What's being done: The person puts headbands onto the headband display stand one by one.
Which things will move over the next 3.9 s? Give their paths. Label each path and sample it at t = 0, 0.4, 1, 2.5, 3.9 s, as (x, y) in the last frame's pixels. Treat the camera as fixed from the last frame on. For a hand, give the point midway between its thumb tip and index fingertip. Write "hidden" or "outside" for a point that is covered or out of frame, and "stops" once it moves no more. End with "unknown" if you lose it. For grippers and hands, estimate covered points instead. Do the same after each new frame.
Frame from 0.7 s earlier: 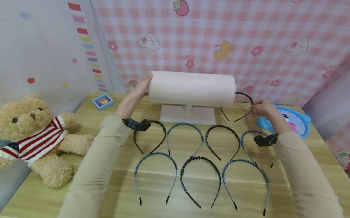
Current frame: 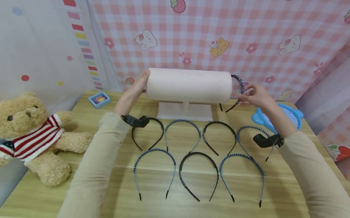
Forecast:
black headband with blue rhinestones: (237, 91) (233, 88) (229, 86) (215, 86) hidden
right hand: (236, 94) (230, 93) (225, 90) (211, 87) unknown

